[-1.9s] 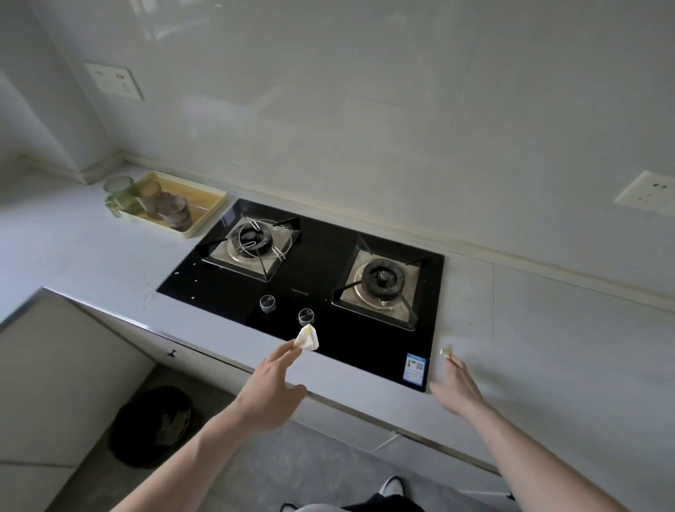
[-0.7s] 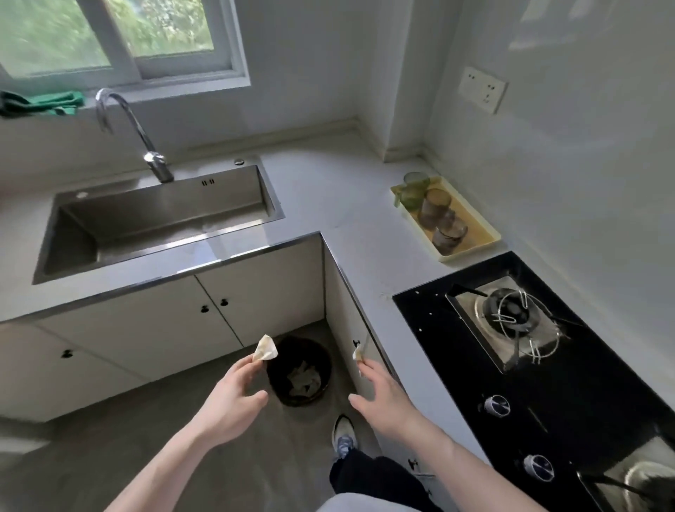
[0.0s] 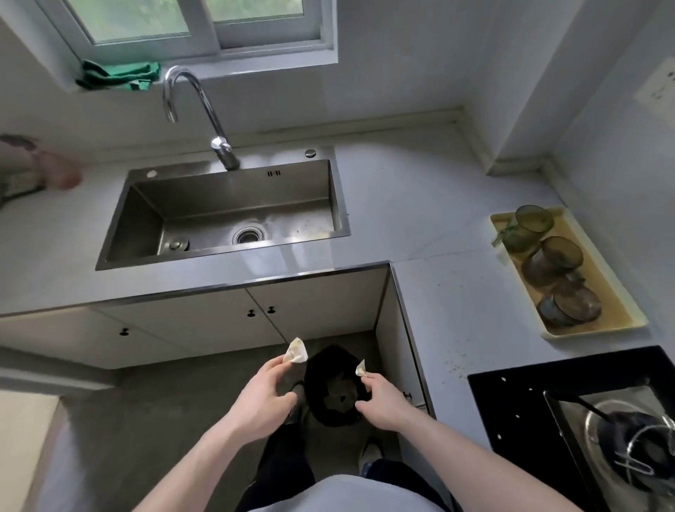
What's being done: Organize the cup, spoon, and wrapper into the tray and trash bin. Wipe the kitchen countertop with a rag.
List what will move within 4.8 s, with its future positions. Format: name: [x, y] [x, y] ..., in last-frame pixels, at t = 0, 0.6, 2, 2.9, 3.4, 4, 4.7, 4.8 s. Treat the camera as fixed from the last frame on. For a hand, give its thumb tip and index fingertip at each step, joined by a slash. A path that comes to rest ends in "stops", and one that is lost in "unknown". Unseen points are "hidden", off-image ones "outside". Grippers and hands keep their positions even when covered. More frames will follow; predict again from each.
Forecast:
folded white wrapper: [296, 352] [297, 314] hidden hidden hidden hidden hidden hidden
small pale wrapper: [361, 368] [330, 354] hidden hidden hidden hidden hidden hidden
left hand: [288, 395]/[294, 358] [276, 337]/[293, 321] [277, 302]/[300, 298] [274, 289]/[301, 271] [186, 299]/[205, 275] [92, 249]/[108, 224] [41, 212]/[52, 188] [42, 207]/[52, 184]
right hand: [358, 402]/[364, 375] [324, 377]/[336, 365] [348, 349]/[358, 331] [342, 327]/[347, 303] [265, 295]/[264, 268] [155, 258]/[153, 231] [116, 212]/[113, 187] [114, 203]/[112, 180]

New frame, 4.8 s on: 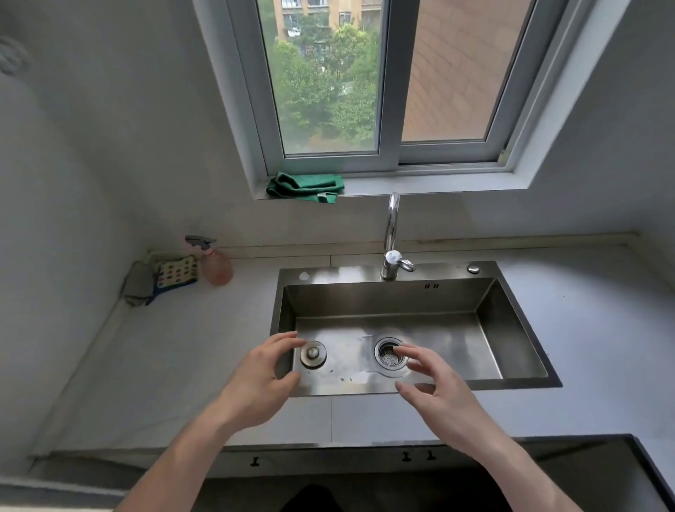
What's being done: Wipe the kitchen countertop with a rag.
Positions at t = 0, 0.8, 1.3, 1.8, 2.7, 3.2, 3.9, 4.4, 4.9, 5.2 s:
green rag: [306, 187] [309, 189] [316, 192] [341, 228] [395, 351] [507, 442] outside outside outside outside
left hand: [299, 368]/[307, 337] [292, 211]/[294, 181] [289, 193]/[293, 191] [304, 223]/[307, 220] [365, 339]/[358, 336] [490, 431]/[494, 432] outside [618, 479]/[611, 440] outside outside
right hand: [398, 380]/[394, 348] [386, 313]/[393, 286] [381, 350]/[391, 323] [373, 352]/[385, 329] [430, 463]/[451, 440] outside outside outside outside outside

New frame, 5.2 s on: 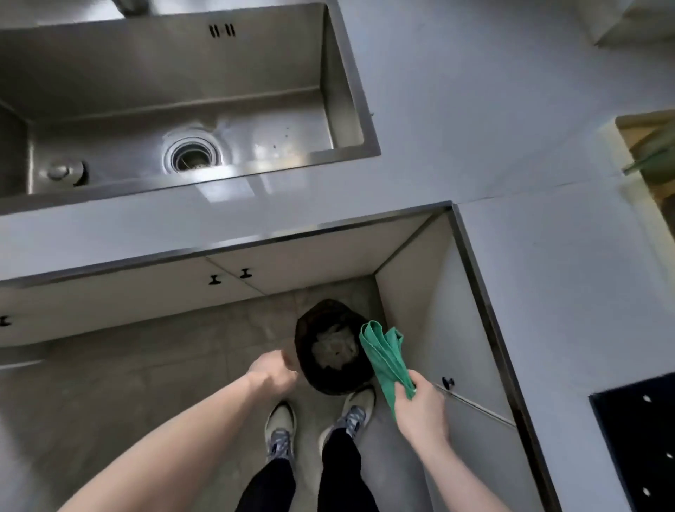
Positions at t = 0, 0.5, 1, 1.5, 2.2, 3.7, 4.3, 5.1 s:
green rag: [386, 359] [368, 369] [369, 378] [273, 413] outside outside outside outside
black-lined trash bin: [334, 347] [336, 350] [313, 376] [222, 419] [70, 423] [9, 393] outside outside
left hand: [297, 373]/[292, 364] [319, 369]/[313, 370] [271, 392]/[267, 395] outside outside outside outside outside
right hand: [401, 386]/[392, 382] [375, 385]/[373, 375] [376, 402]/[372, 390] [301, 468]/[285, 447] [35, 373]/[18, 353] outside outside outside

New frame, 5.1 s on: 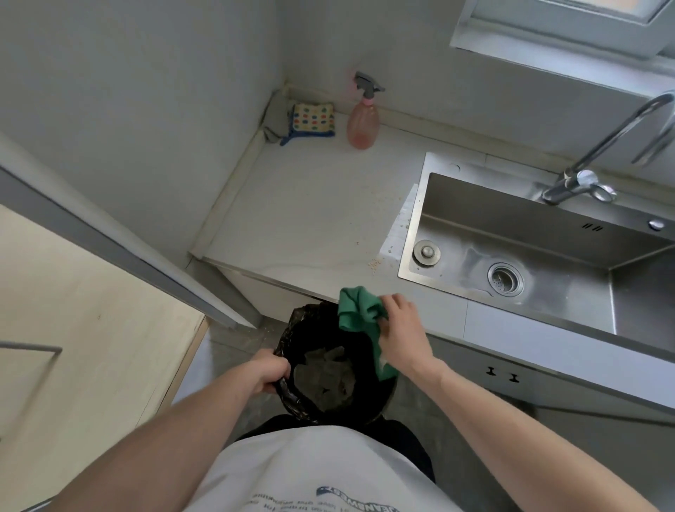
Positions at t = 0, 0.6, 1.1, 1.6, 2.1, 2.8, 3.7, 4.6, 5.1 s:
green rag: [364, 319] [366, 290] [359, 322] [386, 282] [370, 305] [400, 258] [352, 257] [363, 262] [367, 227]
black-lined trash bin: [333, 366] [331, 365] [321, 362] [323, 361] [322, 363] [318, 360] [310, 359] [313, 358] [301, 355]
left hand: [284, 377]/[292, 367] [280, 375]/[286, 364] [271, 368]/[281, 357] [271, 369]/[278, 354] [270, 369]/[280, 357] [266, 367]/[272, 356] [258, 367]/[265, 356] [260, 380]/[265, 368] [243, 366]/[251, 355]
right hand: [386, 320]/[377, 303] [375, 306]/[365, 285] [382, 315]/[365, 299] [372, 308]/[387, 275] [371, 323]/[355, 302] [412, 278]/[393, 253] [387, 270]/[361, 245] [388, 267]/[368, 247] [390, 238]/[371, 216]

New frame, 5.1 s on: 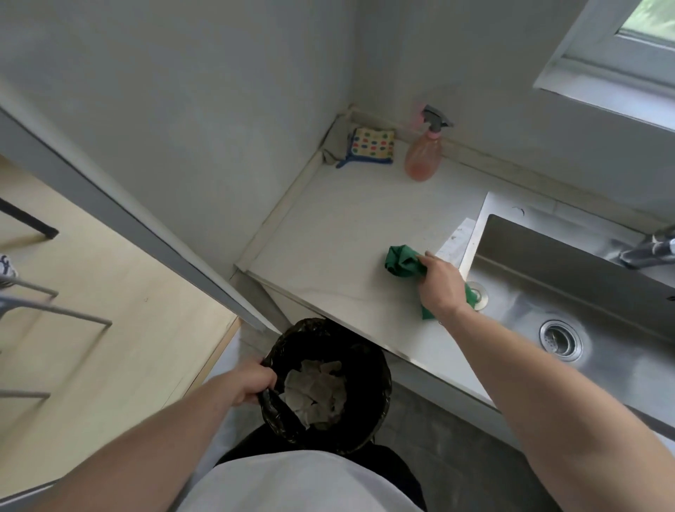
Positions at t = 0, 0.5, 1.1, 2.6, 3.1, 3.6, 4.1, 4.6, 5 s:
green rag: [412, 266] [364, 309] [420, 250] [354, 226] [346, 207] [312, 287] [316, 225] [322, 202] [304, 267]
black-lined trash bin: [325, 386] [312, 374] [303, 370] [289, 365] [285, 363] stops
left hand: [267, 387]/[276, 376] [256, 368]/[270, 355] [249, 359]/[266, 351] [233, 355]/[250, 344] [230, 358]/[245, 351] [225, 359]/[240, 351] stops
right hand: [435, 282]/[418, 255] [365, 330]/[350, 302] [439, 269]/[427, 248] [372, 237]/[363, 229] [350, 217]/[345, 208] [313, 301]/[295, 286] [334, 231]/[323, 218] [319, 210]/[312, 205] [301, 283]/[282, 271]

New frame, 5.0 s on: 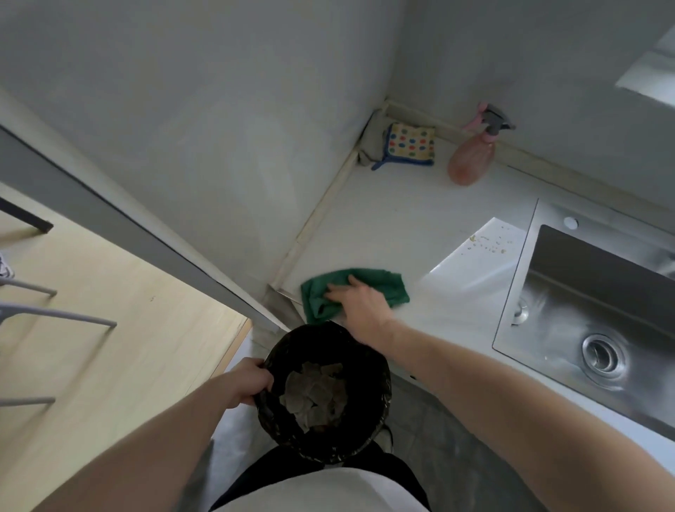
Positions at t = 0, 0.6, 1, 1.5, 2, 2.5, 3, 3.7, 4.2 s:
green rag: [348, 288] [411, 287] [401, 336] [382, 348] [510, 268] [502, 236] [474, 259] [343, 399] [472, 283]
black-lined trash bin: [323, 393] [333, 397] [337, 398] [337, 394] [338, 394] [342, 394] [342, 392] [337, 388] [340, 393]
left hand: [263, 390]/[277, 377] [275, 395]/[288, 385] [281, 400]/[292, 386] [279, 395]/[292, 386] [281, 396]/[292, 389] [283, 403]/[291, 397] [283, 400]/[293, 393] [286, 387]/[294, 387] [282, 390]/[293, 385]
right hand: [346, 307]/[323, 292] [440, 298]/[418, 274] [400, 352]/[385, 327] [409, 356]/[391, 335] [534, 289]/[513, 260] [531, 252]/[509, 227] [488, 280]/[476, 256] [369, 397]/[351, 380] [492, 304]/[476, 297]

